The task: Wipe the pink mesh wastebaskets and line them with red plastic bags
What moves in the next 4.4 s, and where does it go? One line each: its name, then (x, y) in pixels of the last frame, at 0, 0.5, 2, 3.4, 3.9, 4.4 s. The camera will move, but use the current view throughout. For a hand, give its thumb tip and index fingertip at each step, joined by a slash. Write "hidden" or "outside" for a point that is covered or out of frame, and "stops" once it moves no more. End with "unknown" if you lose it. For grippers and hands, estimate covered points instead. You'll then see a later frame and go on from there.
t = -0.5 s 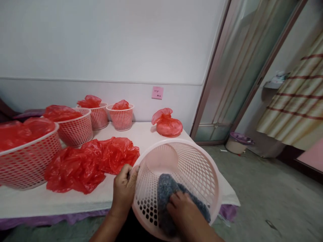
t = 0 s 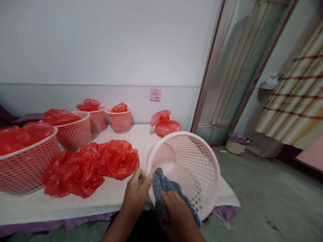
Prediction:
pink mesh wastebasket: (183, 176) (179, 185) (171, 184) (176, 186) (179, 189) (172, 186)
grey cleaning cloth: (167, 190) (153, 188) (178, 193) (172, 173) (169, 172) (179, 181)
left hand: (151, 174)/(146, 184) (142, 187)/(140, 199) (141, 155)/(134, 165) (146, 177)/(141, 188) (150, 178)/(145, 189) (142, 168)/(136, 178)
right hand: (164, 216)/(157, 196) (155, 207)/(148, 191) (180, 215)/(180, 216) (174, 185)/(172, 184) (169, 178)/(167, 178) (183, 197)/(186, 199)

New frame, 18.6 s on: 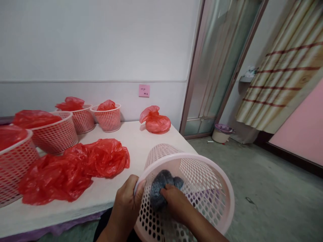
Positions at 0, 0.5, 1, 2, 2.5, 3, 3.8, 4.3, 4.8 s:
pink mesh wastebasket: (183, 195) (177, 185) (175, 172) (178, 194) (175, 191) (173, 185) (180, 194) (185, 197) (181, 197)
grey cleaning cloth: (163, 187) (157, 201) (152, 178) (150, 188) (149, 199) (147, 200) (164, 182) (162, 189) (154, 194)
left hand: (143, 182)/(140, 192) (144, 158)/(138, 166) (143, 189)/(145, 201) (142, 173)/(138, 184) (140, 169)/(135, 180) (137, 161)/(133, 171) (136, 188)/(132, 202) (144, 194)/(138, 207) (147, 199)/(141, 212)
right hand: (169, 202)/(163, 198) (165, 227)/(158, 218) (150, 198)/(147, 182) (154, 204)/(146, 198) (156, 226)/(150, 213) (152, 223)/(145, 211) (173, 186)/(169, 188) (162, 186)/(158, 178) (151, 190)/(147, 179)

